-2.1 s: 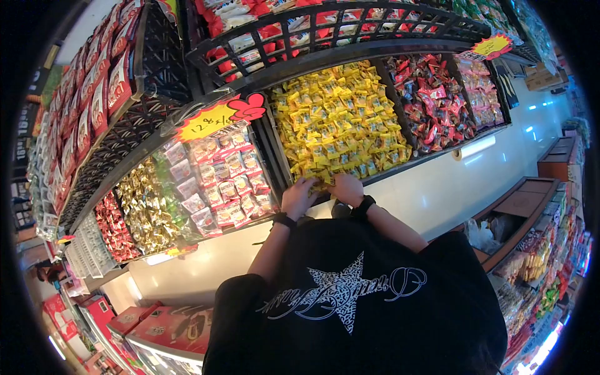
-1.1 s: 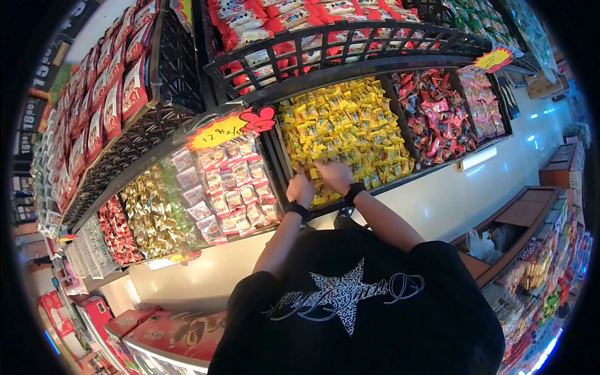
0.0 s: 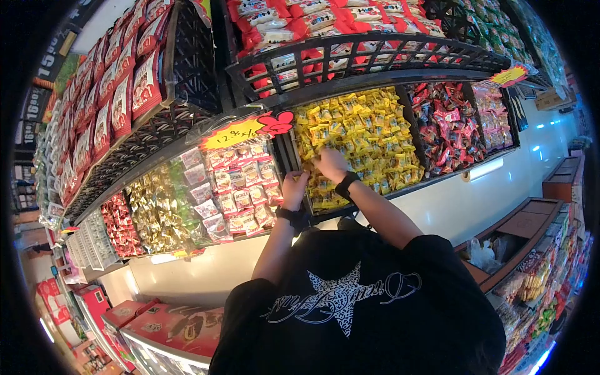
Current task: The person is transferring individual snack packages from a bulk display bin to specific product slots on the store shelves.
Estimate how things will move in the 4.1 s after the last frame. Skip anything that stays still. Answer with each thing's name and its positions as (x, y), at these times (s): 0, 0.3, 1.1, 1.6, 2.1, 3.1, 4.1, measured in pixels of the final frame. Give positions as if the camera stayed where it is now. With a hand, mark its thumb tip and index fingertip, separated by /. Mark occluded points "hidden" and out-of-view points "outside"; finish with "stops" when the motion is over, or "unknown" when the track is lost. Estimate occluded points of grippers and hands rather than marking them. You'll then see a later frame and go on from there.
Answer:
small yellow snack packet: (298, 174) (299, 172) (311, 160) (315, 144) hidden hidden hidden
left hand: (307, 172)/(299, 174) (308, 169)/(305, 169) (308, 156)/(304, 149) (311, 153)/(301, 138) (316, 161)/(309, 145) (272, 352)/(257, 358) outside
right hand: (312, 160)/(321, 158) (319, 163)/(330, 162) (316, 165)/(319, 160) (324, 158)/(327, 157) (371, 163)/(369, 161) (272, 290)/(269, 285) (193, 354)/(192, 352)

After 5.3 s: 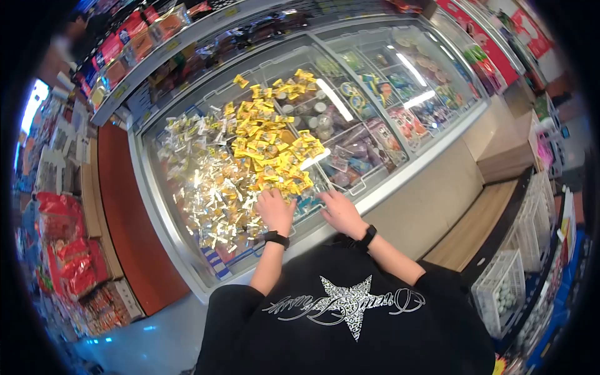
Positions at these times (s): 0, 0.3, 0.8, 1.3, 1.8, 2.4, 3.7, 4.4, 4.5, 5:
bunch of yellow snack packets: hidden hidden hidden hidden hidden (270, 182) (283, 195) (286, 196) (291, 193) (297, 163)
left hand: (293, 201)/(278, 195) (287, 200)/(279, 194) (280, 202)/(272, 196) (273, 199)/(267, 187) (278, 198)/(267, 189) (269, 194)/(262, 183) (285, 194)/(286, 198) (289, 200)/(286, 198) (293, 198)/(293, 195) (302, 161)/(301, 156)
right hand: (324, 209)/(320, 197) (308, 187)/(303, 182) (301, 183)/(302, 169) (300, 182)/(300, 165) (303, 178)/(305, 168) (292, 182)/(288, 163) (310, 187)/(317, 172) (293, 196)/(297, 188) (297, 195)/(300, 187) (307, 163)/(305, 156)

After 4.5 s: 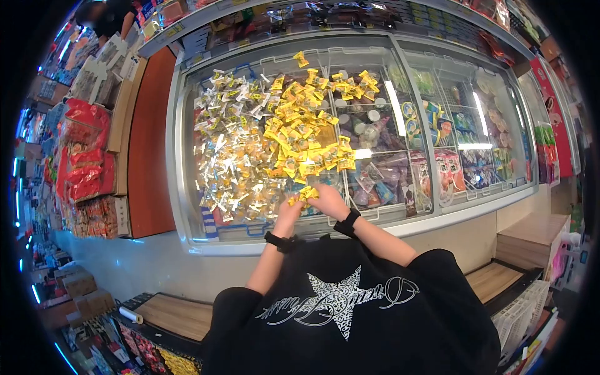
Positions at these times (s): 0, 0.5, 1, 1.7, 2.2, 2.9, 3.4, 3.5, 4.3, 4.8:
bunch of yellow snack packets: (303, 195) (319, 171) (314, 162) (318, 156) (319, 160) (321, 163) (321, 168) (321, 167) (349, 173) (350, 175)
left hand: (303, 201)/(304, 197) (325, 172)/(327, 165) (315, 165)/(313, 161) (319, 159)/(318, 156) (321, 167)/(318, 165) (323, 164)/(323, 164) (325, 175)/(326, 174) (324, 172)/(324, 170) (343, 178)/(344, 178) (345, 173)/(347, 173)
right hand: (308, 199)/(315, 192) (329, 177)/(331, 168) (342, 161)/(347, 148) (323, 158)/(337, 157) (328, 169)/(337, 162) (329, 169)/(338, 161) (331, 178)/(339, 166) (330, 174)/(337, 162) (357, 180)/(357, 167) (357, 180)/(356, 165)

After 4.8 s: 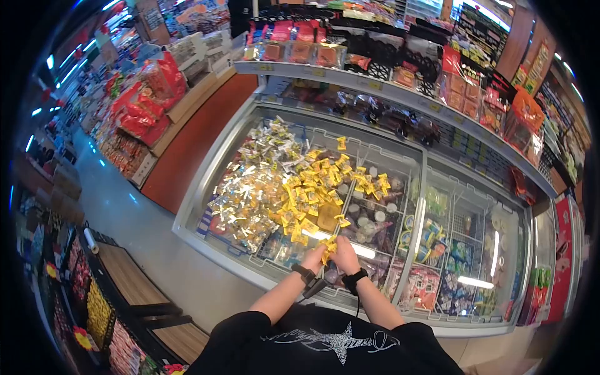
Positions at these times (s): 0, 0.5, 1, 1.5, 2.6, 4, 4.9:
bunch of yellow snack packets: (328, 247) (238, 260) (134, 330) (124, 347) (83, 302) (95, 321) (100, 321)
left hand: (325, 245)/(328, 246) (236, 261)/(238, 256) (136, 330)/(137, 326) (124, 347)/(125, 345) (81, 302)/(83, 301) (93, 326)/(95, 327) (101, 324)/(103, 325)
right hand: (331, 253)/(336, 242) (241, 266)/(246, 256) (138, 332)/(124, 320) (126, 346)/(117, 340) (84, 299)/(80, 297) (92, 321)/(92, 321) (97, 319)/(96, 319)

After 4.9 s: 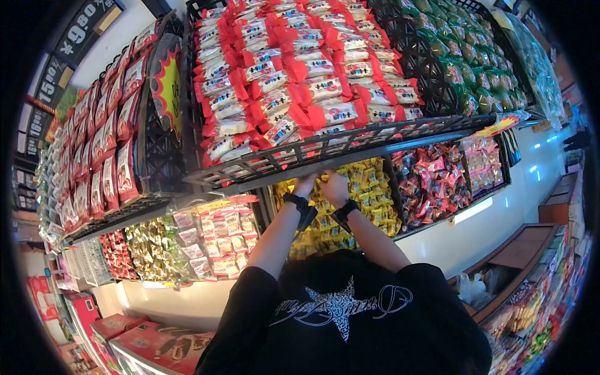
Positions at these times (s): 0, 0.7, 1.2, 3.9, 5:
bunch of yellow snack packets: (318, 179) hidden hidden (276, 200) (276, 201)
left hand: (315, 171)/(315, 169) (290, 169)/(292, 164) (302, 171)/(296, 163) (282, 200)/(283, 195) (279, 202)/(282, 199)
right hand: (319, 182)/(324, 174) (315, 160)/(316, 154) (312, 172)/(313, 160) (271, 180)/(271, 172) (277, 178)/(279, 175)

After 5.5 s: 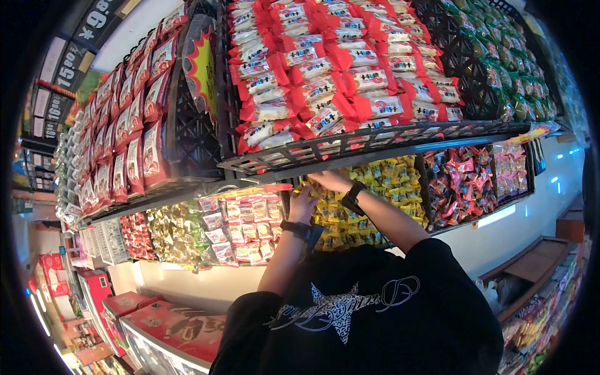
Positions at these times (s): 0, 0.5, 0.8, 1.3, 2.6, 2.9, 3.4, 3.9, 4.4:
left hand: (307, 186)/(310, 184) (307, 183)/(309, 185) (305, 184)/(308, 185) (314, 174)/(311, 173) (338, 209)/(341, 200) (338, 197)/(342, 182) (334, 194)/(341, 179) (332, 200)/(332, 184) (279, 320)/(265, 317)
right hand: (310, 174)/(313, 172) (318, 187)/(318, 172) (322, 185)/(321, 172) (349, 157)/(352, 155) (352, 169)/(354, 164) (348, 179)/(351, 162) (351, 178)/(356, 172) (349, 183)/(347, 170) (319, 261)/(311, 251)

